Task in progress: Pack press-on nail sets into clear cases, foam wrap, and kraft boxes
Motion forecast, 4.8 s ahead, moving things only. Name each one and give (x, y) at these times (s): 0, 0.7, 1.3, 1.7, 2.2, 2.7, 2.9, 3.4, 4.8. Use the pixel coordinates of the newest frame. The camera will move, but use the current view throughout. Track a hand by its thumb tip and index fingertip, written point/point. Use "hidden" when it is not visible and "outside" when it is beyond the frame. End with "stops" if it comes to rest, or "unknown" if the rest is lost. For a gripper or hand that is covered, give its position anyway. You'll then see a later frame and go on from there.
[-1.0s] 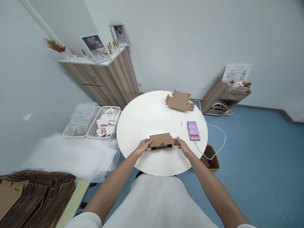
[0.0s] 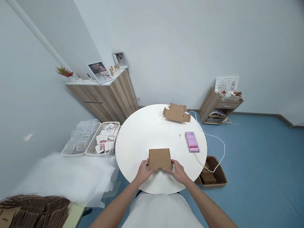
kraft cardboard mailer box: (160, 159) (161, 158) (160, 156) (159, 156) (159, 156) (159, 159) (158, 164) (156, 167) (235, 176)
left hand: (154, 170)/(151, 158) (151, 161)/(152, 156) (149, 161)/(150, 153) (150, 159)/(150, 152) (149, 156)/(149, 154) (152, 168)/(149, 161) (151, 171)/(148, 162) (147, 173)/(146, 162) (224, 179)/(219, 167)
right hand: (169, 172)/(170, 161) (173, 154)/(172, 155) (170, 150)/(170, 157) (170, 150)/(168, 149) (170, 154)/(169, 151) (170, 165)/(170, 160) (168, 171)/(170, 162) (166, 178)/(168, 167) (246, 192)/(248, 187)

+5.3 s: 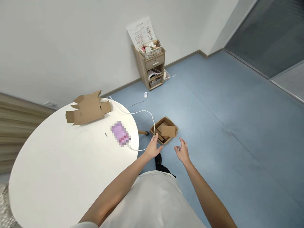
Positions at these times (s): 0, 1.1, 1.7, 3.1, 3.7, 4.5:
card of pink press-on nails: hidden hidden outside outside outside (56, 206)
left hand: (162, 146)/(157, 134) outside outside outside outside (47, 220)/(49, 200)
right hand: (175, 147)/(180, 137) outside outside outside outside/(27, 219) (62, 209)/(69, 192)

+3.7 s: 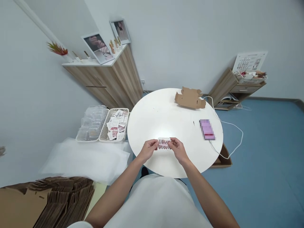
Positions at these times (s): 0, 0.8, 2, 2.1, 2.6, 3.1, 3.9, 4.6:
card of pink press-on nails: (164, 144) (178, 146) (144, 145) (142, 145) (140, 145) (139, 144) (135, 133) (135, 132)
left hand: (160, 142)/(162, 143) (176, 150)/(175, 139) (140, 151)/(140, 141) (139, 152)/(139, 142) (137, 150)/(138, 142) (136, 151)/(135, 143) (132, 139)/(132, 131) (133, 138)/(132, 130)
right hand: (170, 143)/(168, 140) (184, 151)/(184, 144) (148, 150)/(148, 140) (146, 151)/(146, 141) (144, 149)/(144, 140) (143, 149)/(146, 143) (136, 137)/(139, 131) (137, 137)/(139, 131)

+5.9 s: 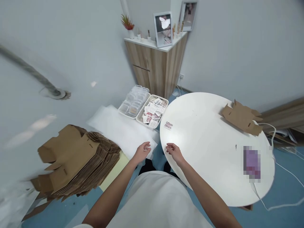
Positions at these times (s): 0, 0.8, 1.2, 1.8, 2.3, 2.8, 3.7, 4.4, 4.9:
clear hinged plastic case: hidden hidden hidden (127, 110) (123, 108) (135, 134) (205, 168) (217, 160) (210, 163)
left hand: (150, 149)/(150, 143) (127, 117)/(121, 111) (120, 114)/(119, 108) (123, 116)/(120, 110) (120, 111)/(115, 109) (129, 135)/(131, 134) (199, 162)/(197, 156) (215, 166)/(210, 164) (203, 171)/(210, 153)
right hand: (168, 148)/(167, 145) (132, 120)/(132, 114) (129, 111)/(127, 106) (127, 111)/(127, 108) (128, 106)/(130, 105) (144, 133)/(145, 131) (214, 176)/(215, 174) (226, 167)/(225, 163) (221, 166)/(218, 162)

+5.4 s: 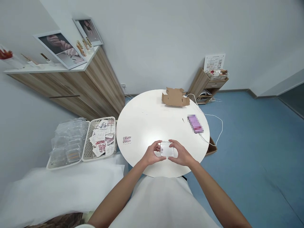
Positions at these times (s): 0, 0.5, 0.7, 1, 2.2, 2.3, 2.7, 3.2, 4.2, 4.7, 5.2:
clear hinged plastic case: (166, 149) (169, 147) (170, 146) (172, 147) (166, 148) (165, 149) (169, 145) (170, 140) stops
left hand: (166, 159)/(163, 142) (170, 157)/(166, 140) (171, 157)/(167, 140) (172, 158)/(167, 141) (162, 160)/(160, 149) (162, 159)/(160, 149) (165, 153)/(163, 145) (167, 148)/(165, 141) (154, 153)/(154, 148) (123, 146)/(123, 136) (124, 145)/(126, 137)
right hand: (171, 159)/(170, 148) (174, 156)/(173, 146) (175, 155)/(175, 145) (175, 155)/(175, 145) (172, 141)/(168, 141) (173, 142)/(169, 142) (176, 152)/(175, 145) (177, 145)/(175, 141) (178, 145)/(176, 142) (137, 146)/(136, 141) (132, 144)/(132, 136)

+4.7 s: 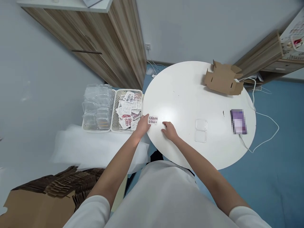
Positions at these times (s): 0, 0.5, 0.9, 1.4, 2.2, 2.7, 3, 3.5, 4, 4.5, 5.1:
card of pink press-on nails: (153, 120) (154, 120) (156, 121) (184, 135) (200, 136) (201, 135) (201, 136) (201, 138) (203, 149) (204, 159) (206, 158)
clear hinged plastic case: (201, 130) (201, 130) (201, 130) (201, 130) (201, 130) (201, 130) (202, 132) (201, 134) (203, 144) (204, 152) (205, 156)
left hand: (150, 125)/(149, 115) (149, 124)/(151, 115) (152, 126)/(153, 114) (179, 140)/(181, 128) (196, 141)/(197, 131) (196, 141)/(198, 130) (199, 143)/(194, 130) (197, 141)/(196, 136) (198, 149)/(195, 144) (198, 158)/(195, 151) (198, 156)/(198, 149)
right hand: (163, 129)/(163, 123) (157, 125)/(158, 116) (159, 125)/(160, 116) (187, 140)/(189, 128) (203, 142)/(204, 132) (204, 142)/(204, 132) (206, 144)/(207, 132) (207, 142)/(203, 134) (212, 152)/(208, 144) (216, 152)/(210, 147) (218, 159)/(213, 151)

